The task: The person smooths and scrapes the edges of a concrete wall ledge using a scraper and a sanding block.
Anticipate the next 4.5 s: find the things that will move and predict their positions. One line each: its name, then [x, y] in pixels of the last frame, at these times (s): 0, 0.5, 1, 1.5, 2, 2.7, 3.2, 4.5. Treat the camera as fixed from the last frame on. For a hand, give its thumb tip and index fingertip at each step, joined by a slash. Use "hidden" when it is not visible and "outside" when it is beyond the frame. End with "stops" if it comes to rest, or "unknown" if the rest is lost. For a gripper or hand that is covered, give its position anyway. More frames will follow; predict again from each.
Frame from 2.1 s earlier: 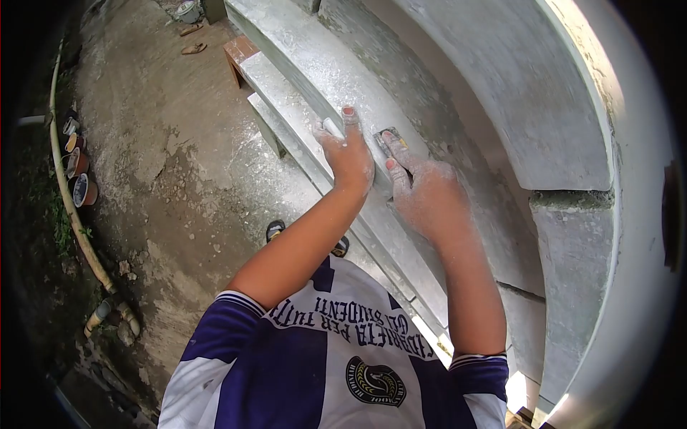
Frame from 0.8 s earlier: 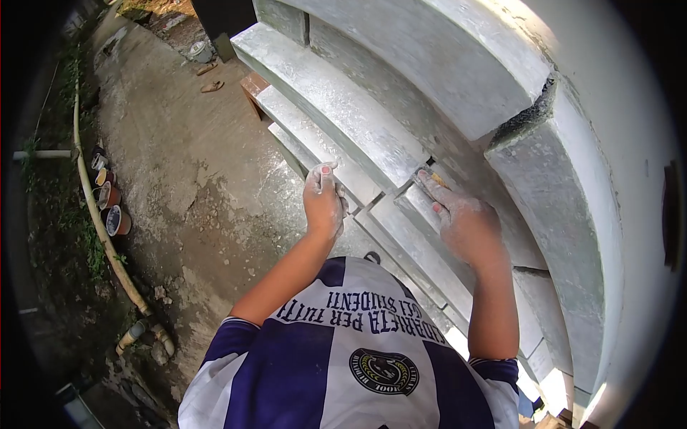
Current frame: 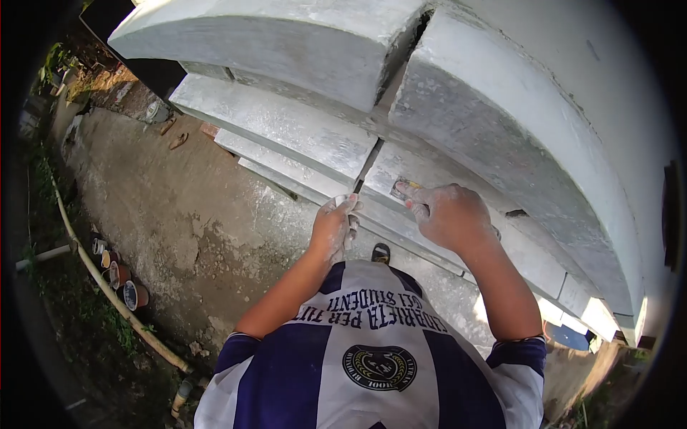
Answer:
metal scraper with yellow and black handle: [405, 190] [451, 219] [418, 218] [437, 219] [451, 217] [413, 188] [380, 176] [408, 171]
small whitish-grey sanding block: [350, 222] [360, 224] [391, 237] [410, 239] [367, 232] [364, 219] stops
left hand: [353, 196]/[354, 201] [365, 198]/[366, 205] [403, 204]/[404, 223] [419, 207]/[413, 219] [373, 199]/[372, 209] [366, 188]/[372, 206] [364, 191]/[371, 205] [369, 194]/[372, 209]
right hand: [417, 205]/[419, 205] [462, 232]/[455, 228] [424, 226]/[421, 213] [452, 251]/[439, 227] [470, 246]/[458, 224] [432, 212]/[419, 193] [398, 205]/[386, 187] [422, 193]/[415, 174]

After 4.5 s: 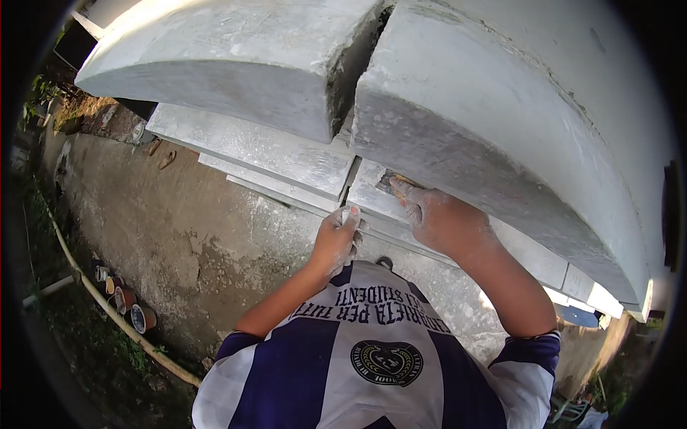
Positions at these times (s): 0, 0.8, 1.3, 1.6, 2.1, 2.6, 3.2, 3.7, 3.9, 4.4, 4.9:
metal scraper with yellow and black handle: [393, 181] [372, 170] [433, 196] [363, 167] [391, 186] [455, 217] [463, 238] [385, 202] [413, 208] [415, 206] [476, 233]
right hand: [409, 204]/[400, 183] [399, 192]/[388, 169] [451, 219]/[442, 196] [382, 185]/[374, 161] [404, 206]/[400, 190] [465, 233]/[463, 217] [471, 255]/[466, 237] [396, 221]/[389, 206] [427, 222]/[421, 206] [425, 224]/[415, 203] [479, 228]/[483, 215]

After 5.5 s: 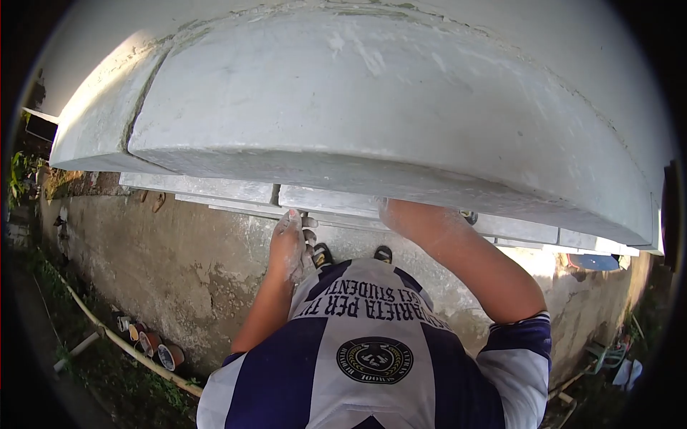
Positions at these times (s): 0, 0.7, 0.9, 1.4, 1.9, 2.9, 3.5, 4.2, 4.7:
metal scraper with yellow and black handle: [468, 217] [447, 212] [480, 216] [455, 207] [418, 209] [454, 207] [356, 197] [468, 219] [441, 219]
small whitish-grey sanding block: [305, 235] [321, 238] [316, 236] [320, 242] [315, 241] [330, 257] [341, 253] [366, 258] [383, 252]
left hand: [292, 208]/[308, 213] [301, 206]/[314, 209] [301, 204]/[313, 206] [311, 205]/[317, 210] [311, 207]/[315, 214] [313, 219]/[318, 217] [328, 212]/[327, 212] [361, 217]/[360, 219] [379, 213]/[378, 217]
right hand: [383, 194]/[387, 188] [382, 195]/[377, 190] [406, 198]/[403, 191] [455, 208]/[459, 189] [415, 205]/[421, 193] [466, 221]/[465, 201] [365, 215]/[379, 211] [481, 225]/[478, 210] [452, 235]/[447, 223]

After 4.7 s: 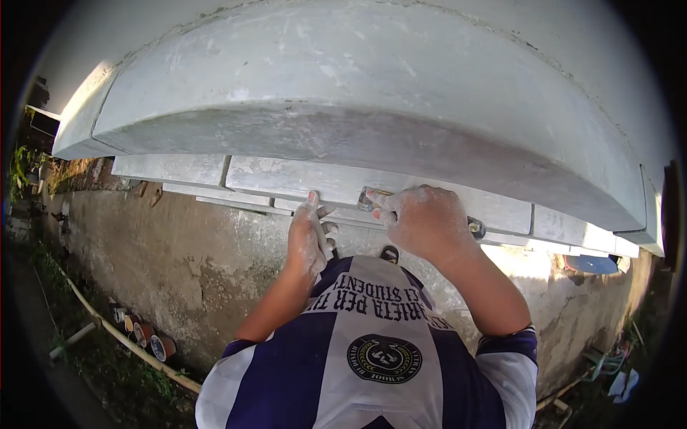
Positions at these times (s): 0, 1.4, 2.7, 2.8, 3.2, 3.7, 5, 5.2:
metal scraper with yellow and black handle: [371, 198] [345, 198] [444, 191] [460, 194] [357, 176] [481, 198] [360, 179] [401, 195]
left hand: [310, 192]/[320, 200] [286, 197]/[324, 199] [302, 199]/[323, 207] stops
right hand: [382, 214]/[382, 203] [354, 219]/[346, 202] [449, 195]/[455, 177] [466, 197]/[472, 179] [367, 181]/[375, 169] [487, 207]/[496, 186] [370, 190]/[381, 174] [411, 207]/[409, 194]

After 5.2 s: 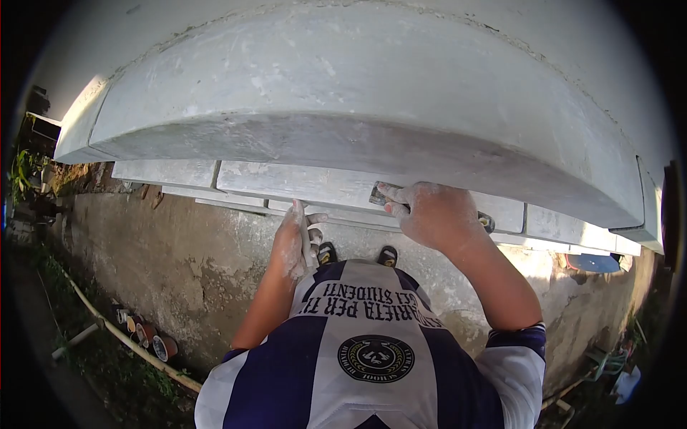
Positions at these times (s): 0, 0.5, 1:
metal scraper with yellow and black handle: [383, 194] [364, 188] [325, 178]
left hand: [292, 200]/[308, 205] [294, 201]/[310, 207] [300, 216]/[311, 220]
right hand: [392, 206]/[392, 193] [374, 200]/[371, 181] [333, 189]/[332, 175]

